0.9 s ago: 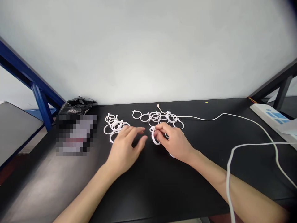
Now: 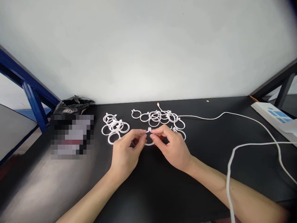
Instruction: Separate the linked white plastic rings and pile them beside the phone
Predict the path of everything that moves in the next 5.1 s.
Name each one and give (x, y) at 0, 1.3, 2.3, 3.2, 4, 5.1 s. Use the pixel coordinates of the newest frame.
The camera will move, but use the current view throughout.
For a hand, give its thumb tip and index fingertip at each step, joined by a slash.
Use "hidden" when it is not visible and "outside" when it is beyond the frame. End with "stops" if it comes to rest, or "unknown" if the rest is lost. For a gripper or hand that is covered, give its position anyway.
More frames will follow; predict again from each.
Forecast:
white plastic ring: (149, 138) (110, 123) hidden hidden hidden hidden
white plastic ring: hidden (169, 133) (147, 138) (146, 137) hidden hidden
white plastic ring: (180, 136) (180, 136) (180, 136) (180, 136) (158, 134) (149, 140)
left hand: (144, 136)/(146, 135) (114, 121)/(113, 118) (143, 135)/(141, 137) (141, 134)/(142, 134) (149, 138)/(147, 132) (143, 137)/(144, 138)
right hand: (153, 136)/(152, 135) (172, 130)/(177, 134) (152, 137)/(152, 136) (152, 135)/(147, 133) (160, 129)/(159, 127) (153, 137)/(151, 139)

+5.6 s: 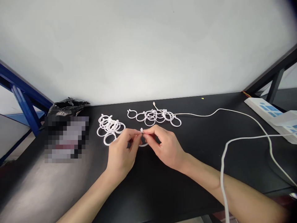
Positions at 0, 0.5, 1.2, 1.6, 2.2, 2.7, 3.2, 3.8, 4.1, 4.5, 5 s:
white plastic ring: (142, 138) (105, 125) hidden hidden hidden hidden hidden hidden hidden hidden hidden
white plastic ring: hidden (171, 148) (145, 137) (144, 137) (144, 137) (111, 127) hidden hidden hidden hidden hidden
white plastic ring: hidden hidden hidden hidden hidden (170, 118) (144, 134) (144, 136) (144, 138) (144, 142) (147, 135)
left hand: (138, 135)/(140, 136) (111, 122)/(111, 124) (142, 137)/(141, 134) (139, 135)/(139, 137) (139, 135)/(139, 138) (115, 124)/(114, 125) (142, 135)/(141, 133) (139, 133)/(139, 133) (140, 136)/(141, 136) (140, 139)/(142, 141) (75, 123)/(77, 115)
right hand: (147, 135)/(143, 136) (171, 144)/(168, 142) (149, 133)/(152, 134) (148, 136)/(146, 135) (147, 135)/(144, 135) (167, 117)/(168, 119) (146, 138)/(147, 143) (148, 133)/(147, 134) (148, 134)/(146, 137) (147, 137)/(145, 141) (150, 129)/(148, 132)

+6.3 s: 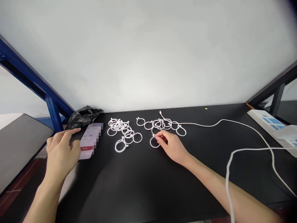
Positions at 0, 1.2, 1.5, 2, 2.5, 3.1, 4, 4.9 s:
left hand: (76, 138)/(80, 130) (67, 155)/(68, 143) (69, 156)/(70, 143) (73, 154)/(73, 143) (73, 154)/(75, 143) (74, 153)/(73, 136) (72, 151)/(72, 137) (93, 147)/(87, 141)

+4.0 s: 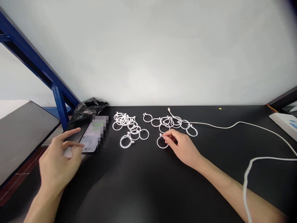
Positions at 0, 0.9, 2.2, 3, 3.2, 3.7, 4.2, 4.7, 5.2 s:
white plastic ring: (162, 142) (163, 142) (162, 143) (163, 143) (163, 143) (165, 143) (129, 126) hidden hidden
white plastic ring: hidden hidden hidden hidden hidden hidden (167, 129) (160, 135) (163, 138)
left hand: (76, 143)/(77, 129) (98, 141)/(92, 134) (88, 137)/(86, 130) (87, 140)/(91, 133) (89, 139)/(89, 133) (157, 146)/(159, 144) (135, 125)/(136, 124) (157, 133)/(157, 132) (159, 135)/(157, 141)
right hand: (165, 137)/(163, 139) (165, 137)/(164, 139) (165, 137)/(163, 139) (165, 137)/(164, 140) (166, 137)/(165, 140) (178, 125)/(177, 127) (169, 132)/(165, 132) (165, 141)/(162, 140) (169, 138)/(165, 136)

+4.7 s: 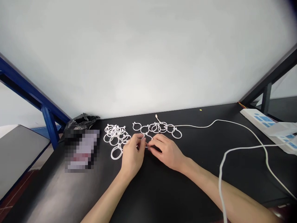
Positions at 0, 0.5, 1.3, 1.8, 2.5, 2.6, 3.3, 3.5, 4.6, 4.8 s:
white plastic ring: (147, 141) (148, 144) (115, 134) hidden hidden hidden hidden hidden hidden hidden
white plastic ring: (177, 134) (177, 134) (176, 134) (156, 141) (151, 142) (150, 144) (118, 137) (116, 137) hidden hidden
white plastic ring: hidden hidden hidden hidden (170, 129) (170, 129) (170, 129) (168, 128) (158, 139) (161, 134)
left hand: (144, 139)/(144, 138) (145, 141)/(144, 147) (120, 133)/(117, 132) (121, 133)/(121, 133) (146, 143)/(148, 139) (146, 145)/(149, 142) (122, 134)/(122, 132) (119, 133)/(118, 131) (144, 140)/(144, 145) (145, 141)/(145, 146)
right hand: (150, 146)/(148, 146) (153, 142)/(150, 141) (179, 130)/(180, 131) (161, 137)/(161, 139) (155, 141)/(153, 143) (154, 143)/(153, 146) (166, 127)/(168, 126) (167, 127)/(168, 129) (162, 134)/(159, 135) (164, 131)/(162, 130)

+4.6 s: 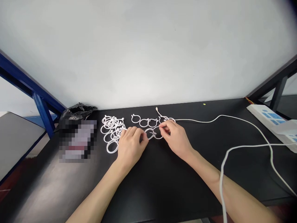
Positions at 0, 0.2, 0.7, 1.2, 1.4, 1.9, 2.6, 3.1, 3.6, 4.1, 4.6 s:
white plastic ring: (149, 133) (143, 133) (150, 135) (149, 137) (149, 138) (110, 127) hidden hidden hidden hidden hidden
white plastic ring: (158, 133) (161, 128) hidden hidden hidden (150, 137) (151, 135) (149, 132) (149, 136) (148, 135) (113, 127)
left hand: (143, 133)/(143, 138) (145, 134)/(144, 140) (149, 135)/(150, 133) (146, 136)/(149, 134) (146, 136)/(149, 134) (114, 125)/(113, 124) (125, 126)/(126, 125) (144, 134)/(144, 133) (144, 136)/(146, 137) (142, 134)/(143, 134) (117, 124)/(116, 122)
right hand: (163, 128)/(160, 129) (165, 125)/(163, 124) (158, 131)/(159, 133) (153, 136)/(150, 136) (152, 136)/(149, 136) (154, 134)/(155, 134) (156, 132)/(151, 127) (153, 134)/(153, 130) (152, 136)/(151, 136) (154, 134)/(150, 130) (163, 124)/(164, 120)

